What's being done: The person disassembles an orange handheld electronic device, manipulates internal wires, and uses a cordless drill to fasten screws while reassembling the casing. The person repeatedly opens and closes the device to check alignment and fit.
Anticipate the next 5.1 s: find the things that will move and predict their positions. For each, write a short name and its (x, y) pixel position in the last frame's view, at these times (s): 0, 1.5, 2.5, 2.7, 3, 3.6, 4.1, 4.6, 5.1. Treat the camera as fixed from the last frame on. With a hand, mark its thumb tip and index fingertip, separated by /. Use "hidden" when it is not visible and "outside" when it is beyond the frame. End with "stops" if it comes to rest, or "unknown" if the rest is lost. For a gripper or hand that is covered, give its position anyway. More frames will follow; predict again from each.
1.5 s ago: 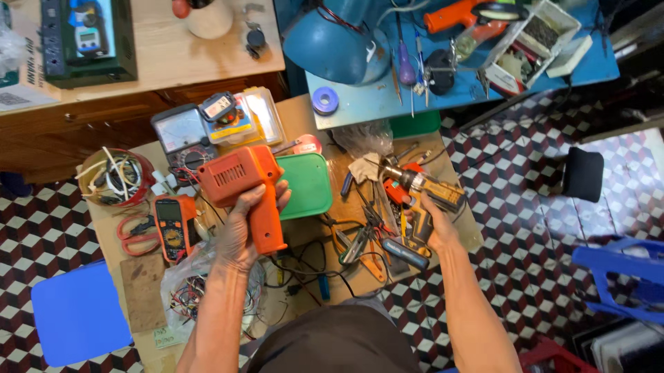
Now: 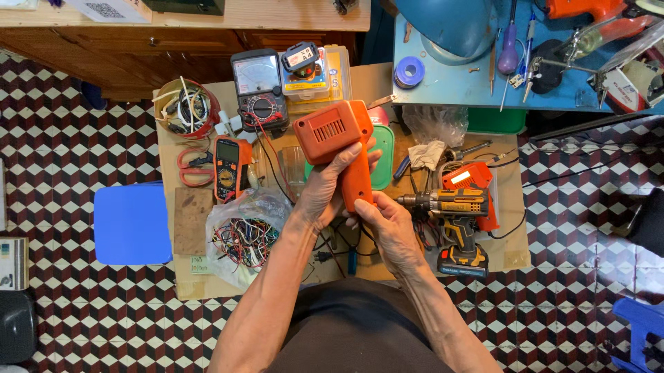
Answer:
left hand: (351, 151)/(361, 139) (368, 194)/(345, 192) (354, 190)/(359, 201) (353, 190)/(360, 194) (355, 190)/(361, 196) (353, 195)/(352, 191) (347, 192)/(349, 182) (351, 198)/(352, 192) (352, 198)/(352, 192)
right hand: (361, 205)/(351, 197) (357, 208)/(352, 206) (355, 198)/(353, 206) (380, 204)/(380, 200) (480, 70)/(484, 58) (452, 88)/(453, 94) (364, 181)/(363, 175) (361, 193)/(363, 182) (363, 193)/(361, 190)

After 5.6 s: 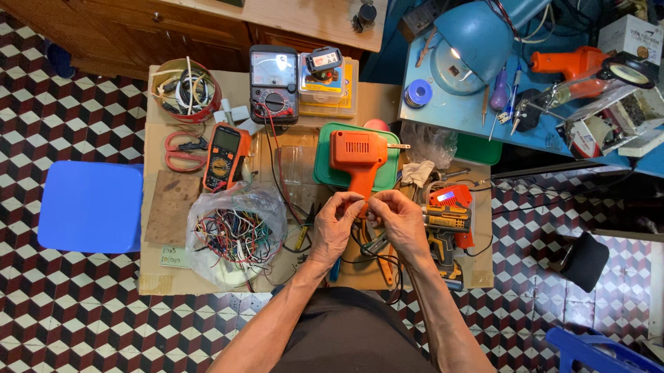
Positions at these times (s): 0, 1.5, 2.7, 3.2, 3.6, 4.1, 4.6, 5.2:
left hand: (362, 204)/(362, 200) (350, 201)/(345, 200) (340, 205)/(343, 205) (348, 206)/(357, 206) (348, 202)/(359, 205) (342, 194)/(359, 202) (345, 191)/(360, 203) (349, 194)/(362, 201)

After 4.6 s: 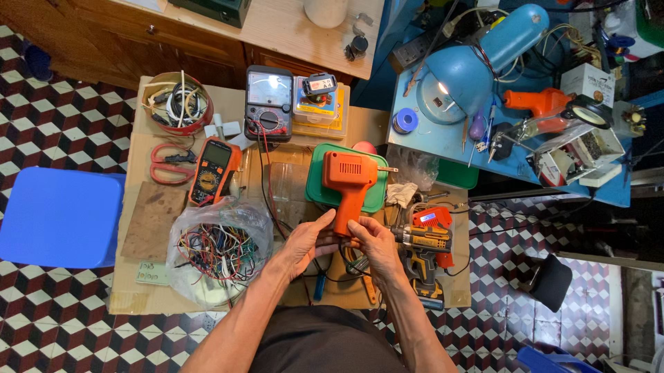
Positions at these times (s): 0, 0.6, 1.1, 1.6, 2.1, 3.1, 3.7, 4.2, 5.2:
yellow and black cordless drill: (425, 247) (425, 247) (425, 247) (424, 245) (486, 283) (445, 280) (413, 233) (415, 232) (411, 225)
left hand: (332, 213)/(345, 225) (336, 216)/(348, 223) (351, 230)/(351, 229) (344, 233)/(346, 227) (344, 230)/(345, 225) (347, 229)/(347, 225) (346, 227)/(348, 222) (347, 226)/(349, 221) (342, 222)/(347, 220)
right hand: (353, 222)/(349, 220) (355, 221)/(352, 218) (376, 241)/(368, 234) (411, 262)/(425, 263) (459, 287)/(465, 271) (427, 302)/(429, 278) (403, 266)/(396, 229) (407, 261)/(403, 232) (416, 252)/(411, 221)

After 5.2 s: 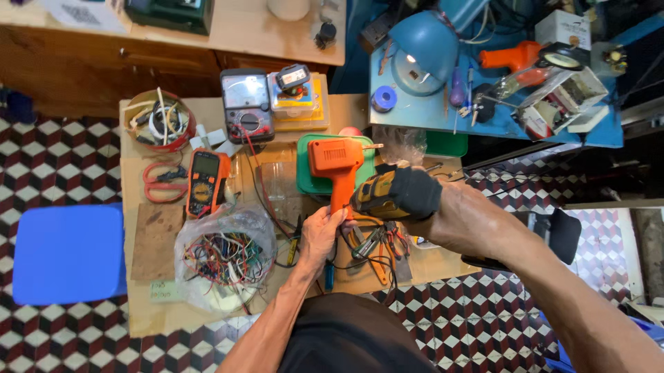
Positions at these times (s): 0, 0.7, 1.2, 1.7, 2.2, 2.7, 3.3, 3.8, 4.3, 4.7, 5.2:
yellow and black cordless drill: (397, 196) (389, 193) (394, 193) (400, 196) (393, 199) (389, 195) (389, 191) (402, 206) (392, 200) (373, 199) (374, 193)
left hand: (338, 211)/(344, 209) (337, 210)/(343, 210) (341, 211)/(345, 210) (339, 213)/(343, 211) (340, 212)/(342, 208) (341, 210)/(343, 207) (341, 210)/(345, 208) (340, 211)/(339, 208) (333, 213)/(330, 207) (326, 215)/(325, 212) (325, 215)/(324, 212)
right hand: (406, 220)/(398, 192) (406, 222)/(405, 190) (400, 223)/(401, 182) (392, 231)/(392, 195) (392, 226)/(394, 196) (394, 223)/(398, 196) (394, 221)/(395, 190) (394, 241)/(391, 208) (379, 236)/(365, 200) (371, 234)/(375, 206) (370, 231)/(361, 199)

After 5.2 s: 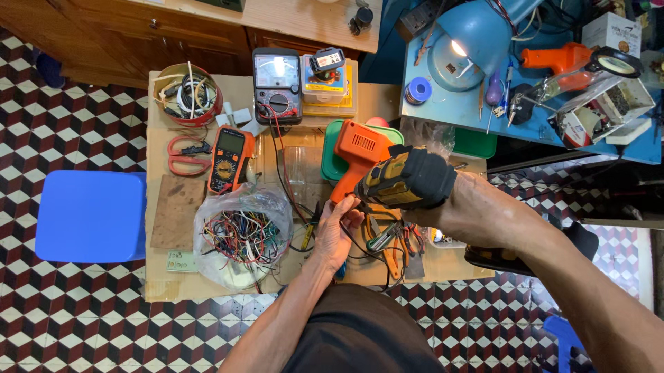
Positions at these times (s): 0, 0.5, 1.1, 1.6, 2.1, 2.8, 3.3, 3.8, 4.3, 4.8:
orange soldering gun: (359, 155) (360, 152) (359, 152) (360, 153) (359, 152) (353, 157) (353, 150) (350, 158) (350, 155) (382, 119)
yellow and black cordless drill: (408, 181) (405, 179) (402, 177) (398, 184) (397, 182) (464, 200) (517, 324) (513, 320) (508, 260) (507, 257)
left hand: (347, 201)/(346, 198) (349, 198)/(347, 195) (350, 200)/(348, 192) (351, 201)/(349, 193) (351, 200)/(350, 191) (339, 198)/(342, 195) (337, 190)/(339, 190) (336, 196)/(337, 197) (337, 190)/(334, 191) (359, 165)/(339, 155)
right hand: (401, 220)/(393, 187) (394, 214)/(393, 177) (395, 215)/(398, 186) (392, 218)/(390, 177) (384, 217)/(386, 175) (442, 236)/(444, 192) (497, 318)/(498, 307) (499, 311)/(497, 301) (497, 270)/(487, 253) (492, 267)/(486, 255)

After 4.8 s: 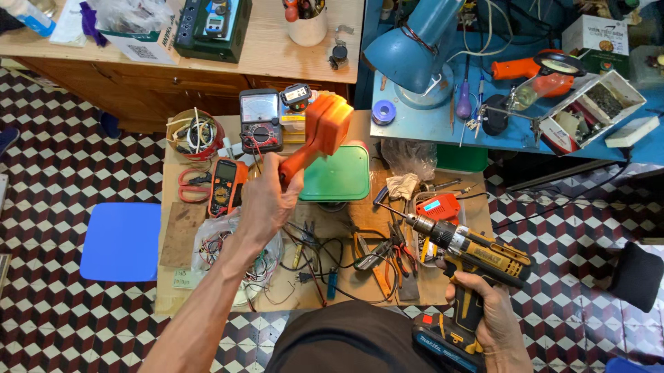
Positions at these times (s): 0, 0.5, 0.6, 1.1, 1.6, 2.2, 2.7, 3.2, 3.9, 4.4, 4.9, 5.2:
orange soldering gun: (320, 133) (334, 168) (329, 168) (329, 167) (348, 163) (346, 145) (346, 142) (346, 143) (345, 141) (351, 142) (386, 144) (394, 146)
yellow and black cordless drill: (477, 264) (437, 247) (433, 244) (408, 247) (386, 251) (428, 255) (428, 222) (425, 216) (414, 220) (444, 224) (446, 230) (441, 225)
left hand: (302, 173)/(285, 166) (311, 210)/(311, 189) (309, 210)/(307, 189) (307, 209)/(301, 189) (319, 207)/(325, 188) (343, 152)/(335, 133) (338, 131)/(329, 117) (334, 129)/(329, 118) (336, 130)/(330, 121) (352, 155)/(354, 138) (387, 164)/(390, 135) (398, 161)/(412, 128)
right hand: (460, 274)/(457, 262) (427, 260)/(416, 245) (421, 258)/(411, 243) (400, 260)/(382, 250) (388, 261)/(371, 259) (418, 262)/(405, 250) (403, 230)/(402, 213) (399, 221)/(400, 205) (384, 226)/(384, 212) (434, 231)/(421, 216) (451, 243)/(433, 228) (445, 237)/(420, 223)

